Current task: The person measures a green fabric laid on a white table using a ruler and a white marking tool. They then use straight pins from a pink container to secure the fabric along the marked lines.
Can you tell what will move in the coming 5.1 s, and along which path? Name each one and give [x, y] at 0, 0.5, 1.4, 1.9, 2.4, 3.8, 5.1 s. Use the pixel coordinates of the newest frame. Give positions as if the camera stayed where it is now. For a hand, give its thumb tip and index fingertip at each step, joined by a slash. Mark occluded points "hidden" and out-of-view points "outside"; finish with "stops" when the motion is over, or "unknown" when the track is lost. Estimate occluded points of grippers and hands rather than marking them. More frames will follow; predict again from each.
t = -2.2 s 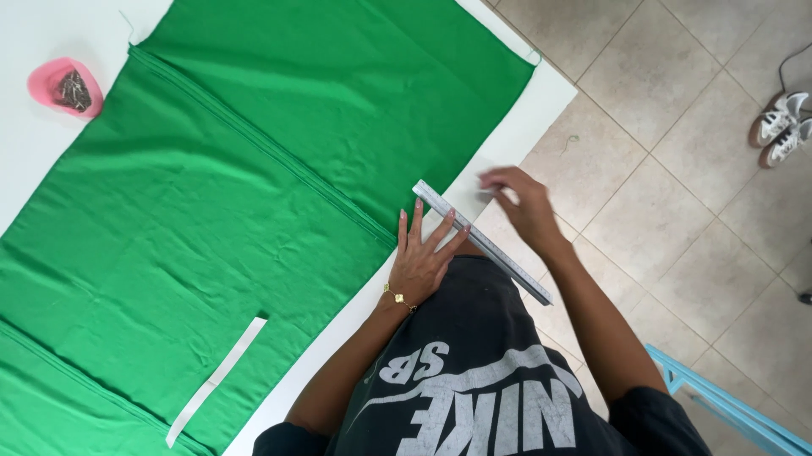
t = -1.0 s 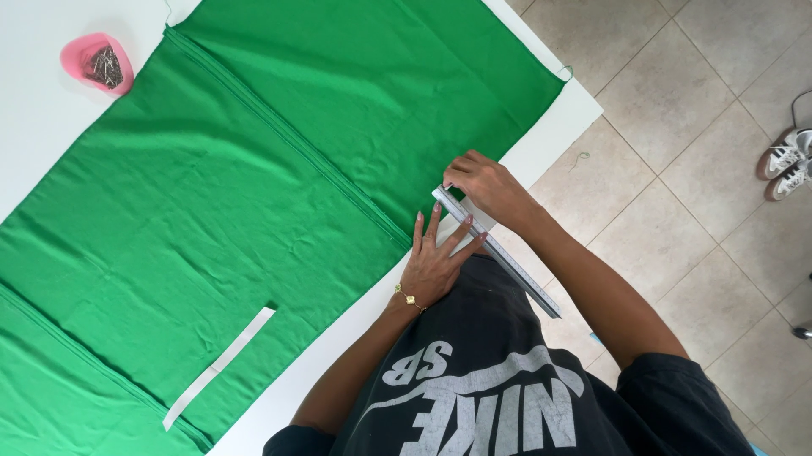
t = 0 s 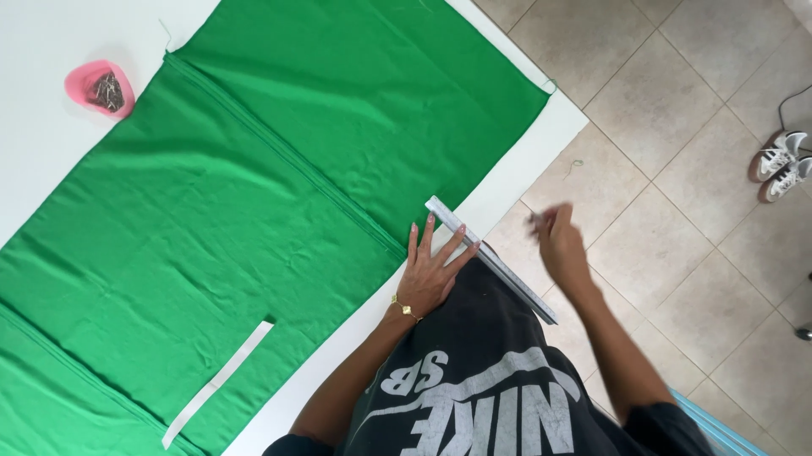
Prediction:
metal ruler: [492, 261] [548, 214] [585, 162] [585, 160] [598, 148] [597, 150] [335, 384]
white tailor's chalk: [533, 220] [554, 203] [579, 158] [579, 158] [561, 86] [619, 76] [362, 353]
left hand: [456, 262]/[481, 243] [530, 202]/[552, 177] [551, 148]/[568, 121] [551, 148]/[566, 120] [551, 146]/[565, 119] [548, 148]/[564, 121] [321, 399]/[300, 388]
right hand: [534, 219]/[541, 219] [558, 203]/[564, 200] [583, 162]/[583, 157] [582, 159]/[582, 156] [570, 86]/[567, 78] [621, 81]/[621, 75] [373, 360]/[372, 350]

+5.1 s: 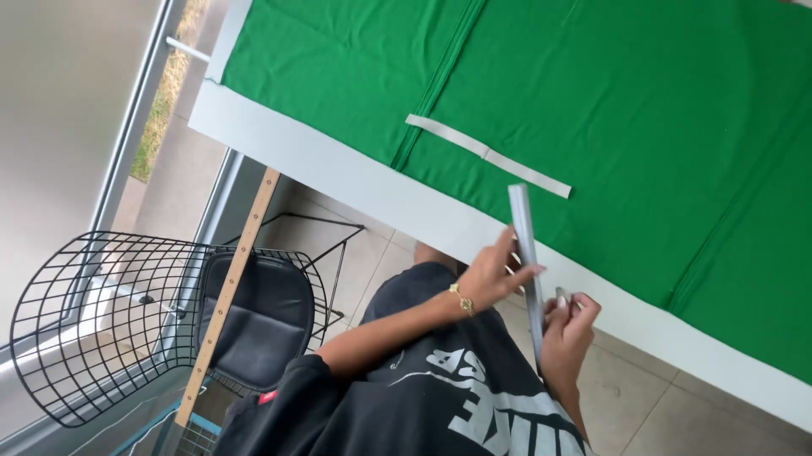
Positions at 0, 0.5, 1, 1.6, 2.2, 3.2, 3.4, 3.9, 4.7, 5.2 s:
metal ruler: [530, 279] [453, 231] [370, 205] [366, 215] [360, 220] [359, 222] [360, 218] stops
white tailor's chalk: [562, 295] [466, 289] [366, 260] [364, 261] [356, 263] [357, 265] [388, 254] [404, 151] [419, 206] [359, 252]
left hand: [542, 277]/[522, 246] [451, 199]/[454, 169] [364, 171]/[386, 163] [368, 163]/[391, 155] [364, 164]/[385, 165] stops
right hand: [565, 309]/[569, 304] [463, 289]/[469, 289] [361, 262]/[367, 267] [359, 264]/[365, 265] [351, 267]/[358, 269] [353, 268]/[360, 269] [386, 254]/[391, 254] [411, 151]/[410, 154] [414, 205]/[418, 201] [359, 254]/[366, 256]

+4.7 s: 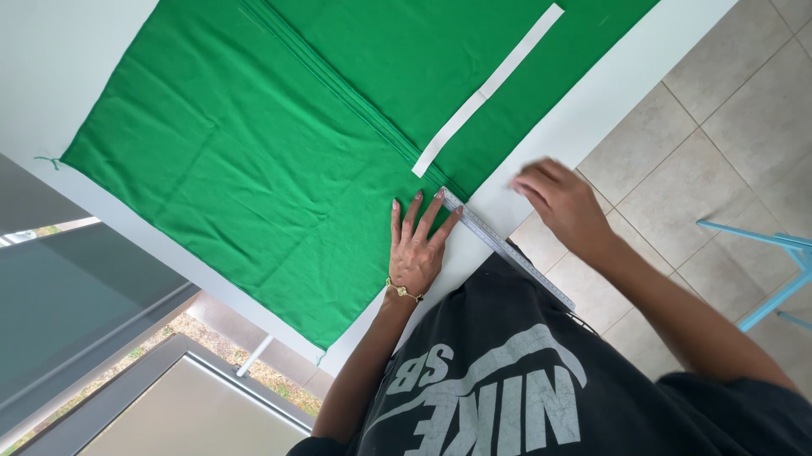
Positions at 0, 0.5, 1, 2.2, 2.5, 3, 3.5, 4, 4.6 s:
metal ruler: [506, 250] [494, 253] [565, 136] [528, 177] [442, 287] [438, 303] [444, 308] stops
white tailor's chalk: [516, 187] [527, 262] [599, 166] [567, 197] [479, 303] [465, 298] [467, 300] [465, 302] [438, 268]
large green fabric with seams: [343, 127] [343, 127] [376, 109] [367, 126] [318, 197] [280, 204] stops
left hand: [443, 228]/[462, 209] [444, 231]/[457, 211] [381, 193]/[374, 162] [362, 178]/[358, 147] [345, 293]/[346, 270] [386, 291]/[391, 272] [391, 295]/[399, 275] stops
right hand: [515, 193]/[510, 187] [530, 263]/[533, 256] [607, 175]/[610, 162] [583, 195]/[583, 199] [481, 301]/[487, 295] [468, 302]/[472, 296] [469, 303]/[472, 298] [467, 304]/[470, 300] [436, 268]/[434, 263]

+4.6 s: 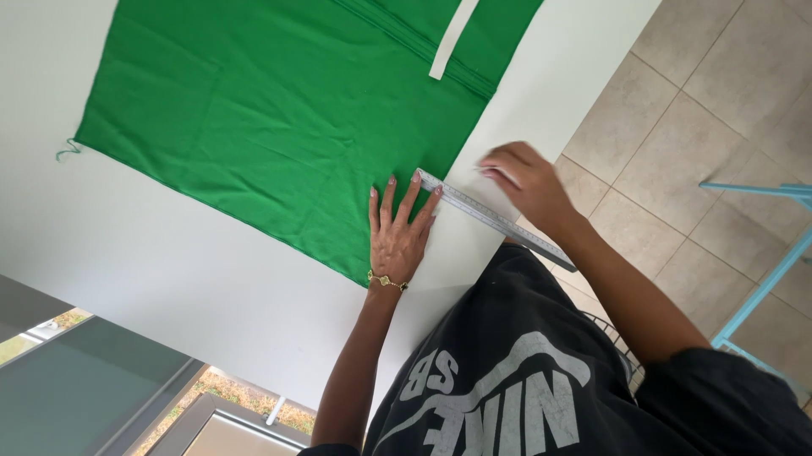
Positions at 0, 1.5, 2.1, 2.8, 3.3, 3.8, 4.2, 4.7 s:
metal ruler: [496, 220] [351, 347] [400, 215] [425, 226] [430, 243] [426, 240] stops
white tailor's chalk: [485, 170] hidden hidden [477, 250] [484, 270] [481, 264] stops
left hand: [434, 212]/[444, 187] [322, 309]/[314, 288] [340, 244]/[325, 217] [401, 205]/[362, 182] [411, 219]/[364, 197] [407, 216]/[358, 198] stops
right hand: [483, 171]/[479, 165] [345, 333]/[321, 329] [421, 211]/[414, 196] [481, 253]/[479, 247] [486, 272]/[485, 267] [483, 267]/[481, 262] [478, 265]/[477, 260] [476, 265]/[476, 261]

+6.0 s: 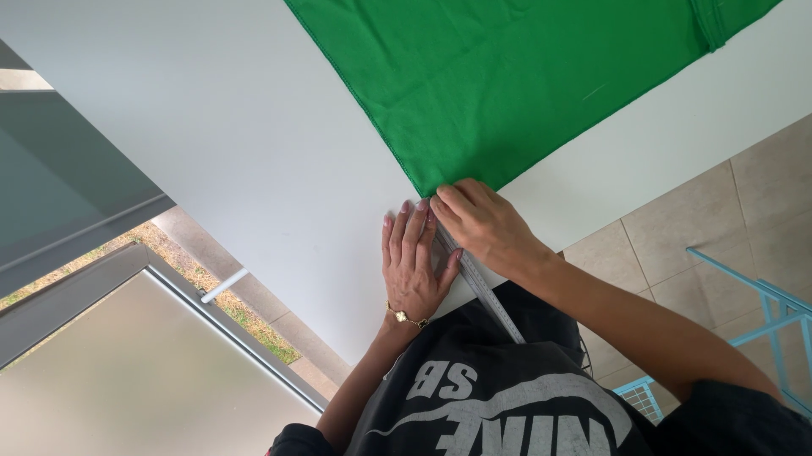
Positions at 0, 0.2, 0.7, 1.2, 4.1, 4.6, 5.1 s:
metal ruler: [475, 275] [478, 279] [477, 275] [318, 232] [306, 191] stops
white tailor's chalk: [434, 199] [465, 237] [518, 304] [404, 258] outside stops
large green fabric with seams: [488, 70] [488, 70] [488, 70] [488, 70] outside outside outside
left hand: [462, 248]/[433, 214] [462, 248]/[433, 213] [460, 247]/[425, 217] [317, 216]/[274, 190] unknown
right hand: [447, 199]/[440, 199] [461, 194]/[452, 194] [522, 301]/[519, 296] [411, 262]/[404, 251] outside outside outside

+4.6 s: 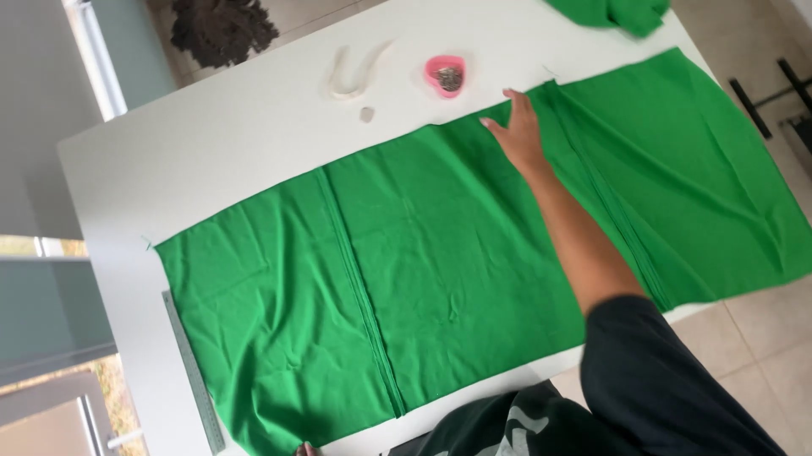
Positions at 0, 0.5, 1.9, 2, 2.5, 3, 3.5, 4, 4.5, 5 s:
large green fabric with seams: [465, 254] [470, 246] [454, 247] [448, 245] [437, 278] [448, 259] [456, 269] [457, 272] [458, 265] [462, 265]
pink heart-shaped pin container: [445, 76] [431, 101] [428, 198] stops
pinch of straight pins: hidden hidden hidden [433, 190] [440, 185] [398, 391] [409, 364] [417, 351] [408, 362] [401, 386]
right hand: [485, 123]/[504, 91] [430, 127]/[431, 77] [437, 193]/[419, 190] [439, 193]/[421, 188] [440, 184]/[432, 181] [401, 385]/[399, 379] [414, 357]/[408, 356] [422, 346]/[418, 347] [412, 361]/[411, 360] [404, 381]/[402, 381]

